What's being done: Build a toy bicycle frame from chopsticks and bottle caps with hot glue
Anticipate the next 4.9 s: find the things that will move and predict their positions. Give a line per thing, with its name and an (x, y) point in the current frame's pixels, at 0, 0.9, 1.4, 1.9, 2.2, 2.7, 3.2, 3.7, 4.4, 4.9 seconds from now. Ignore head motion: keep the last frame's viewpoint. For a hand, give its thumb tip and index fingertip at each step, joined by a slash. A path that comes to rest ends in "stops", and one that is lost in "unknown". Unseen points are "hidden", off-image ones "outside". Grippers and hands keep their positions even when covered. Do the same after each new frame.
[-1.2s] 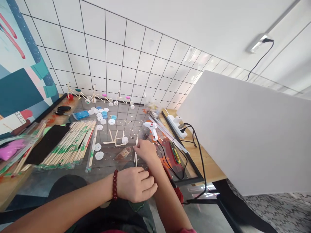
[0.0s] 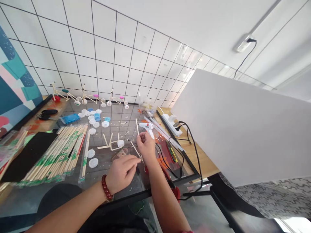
long wooden chopstick: (138, 134) (137, 141) (135, 136) (137, 138) (136, 138) (135, 140) (136, 140) (138, 139) (135, 142) (135, 143)
left hand: (134, 163)/(141, 161) (137, 155)/(137, 157) (137, 156)/(135, 166) (138, 158)/(136, 170) (139, 159)/(136, 170) (140, 159)/(137, 169) (140, 161)/(136, 167) (140, 161)/(138, 166) (140, 159)/(135, 174) (139, 165)/(138, 169)
right hand: (139, 137)/(138, 137) (132, 140)/(132, 135) (132, 139)/(130, 137) (136, 138)/(133, 135) (134, 139)/(132, 134) (133, 140)/(132, 135) (133, 138)/(134, 139) (137, 137)/(135, 139) (133, 141)/(135, 143) (132, 143)/(134, 145)

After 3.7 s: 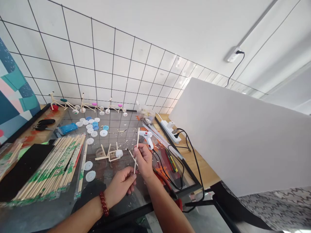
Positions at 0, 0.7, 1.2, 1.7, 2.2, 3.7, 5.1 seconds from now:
long wooden chopstick: (137, 151) (134, 155) (134, 155) (130, 158) (129, 155) (132, 146) (136, 154)
left hand: (139, 174)/(137, 179) (139, 173)/(134, 189) (138, 179)/(138, 182) (136, 172)/(127, 158) (135, 170)/(129, 159) (129, 164)/(131, 170) (137, 170)/(139, 171)
right hand: (136, 149)/(134, 150) (131, 153)/(133, 155) (131, 155)/(133, 156) (150, 176)/(149, 174) (151, 165)/(151, 165) (136, 159)/(137, 160) (132, 159)/(131, 161)

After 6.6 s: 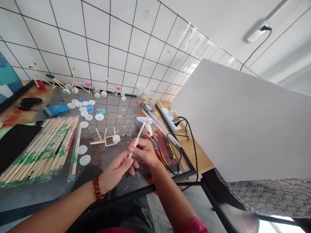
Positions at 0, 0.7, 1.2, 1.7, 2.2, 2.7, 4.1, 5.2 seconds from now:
long wooden chopstick: (138, 138) (135, 136) (136, 136) (132, 138) (135, 138) (126, 159) stops
chopstick bicycle frame with white cap: (106, 140) (106, 140) (106, 140) (106, 140) (106, 140) (106, 140) (106, 140) (118, 125)
left hand: (134, 158)/(136, 162) (131, 154)/(130, 165) (132, 154)/(131, 164) (133, 154)/(133, 165) (131, 156)/(134, 159) (84, 125)/(81, 117) (78, 121)/(72, 117) (102, 128)/(101, 123)
right hand: (130, 150)/(131, 152) (126, 152)/(126, 154) (125, 152)/(125, 154) (125, 152)/(126, 152) (132, 141)/(134, 148) (129, 143)/(131, 146) (112, 148)/(114, 132) (116, 136)/(121, 129)

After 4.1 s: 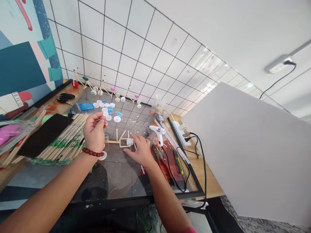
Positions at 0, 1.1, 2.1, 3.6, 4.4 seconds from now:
long wooden chopstick: (140, 164) (140, 164) (140, 164) (140, 142) (138, 141)
chopstick bicycle frame with white cap: (121, 140) (136, 129) (122, 138) stops
left hand: (106, 119)/(102, 115) (124, 129)/(122, 124) (113, 123)/(113, 118) (146, 180)/(149, 181) (143, 176)/(150, 173)
right hand: (126, 149)/(129, 135) (133, 138)/(137, 133) (144, 137)/(145, 132) (143, 148)/(143, 150) (141, 146)/(143, 150)

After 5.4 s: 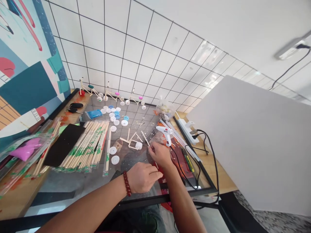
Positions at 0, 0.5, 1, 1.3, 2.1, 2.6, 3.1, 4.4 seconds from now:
long wooden chopstick: (148, 143) (147, 143) (139, 136) stops
chopstick bicycle frame with white cap: (132, 141) (132, 141) (132, 141) (132, 141) (147, 133) (141, 135) (137, 132) (138, 134)
left hand: (157, 177)/(162, 176) (157, 178)/(163, 177) (159, 182)/(164, 181) (157, 180)/(161, 180) (146, 148)/(139, 133) (145, 142)/(137, 132) (142, 140)/(134, 131) (143, 141)/(135, 132)
right hand: (150, 147)/(152, 150) (150, 147)/(152, 147) (140, 150)/(144, 139) (135, 151)/(138, 141) (141, 143)/(143, 137) (136, 147)/(136, 140) (147, 139)/(148, 133) (146, 140)/(145, 134)

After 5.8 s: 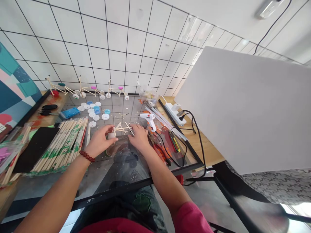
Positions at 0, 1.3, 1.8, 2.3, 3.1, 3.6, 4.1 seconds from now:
left hand: (119, 139)/(115, 127) (115, 133)/(112, 126) (115, 134)/(110, 126) (114, 132)/(109, 124) (122, 140)/(117, 124) (119, 137)/(115, 125) (118, 133)/(112, 123)
right hand: (131, 135)/(129, 126) (126, 134)/(125, 128) (130, 133)/(127, 126) (132, 135)/(127, 126) (126, 133)/(124, 131) (134, 132)/(128, 127) (131, 126)/(127, 125)

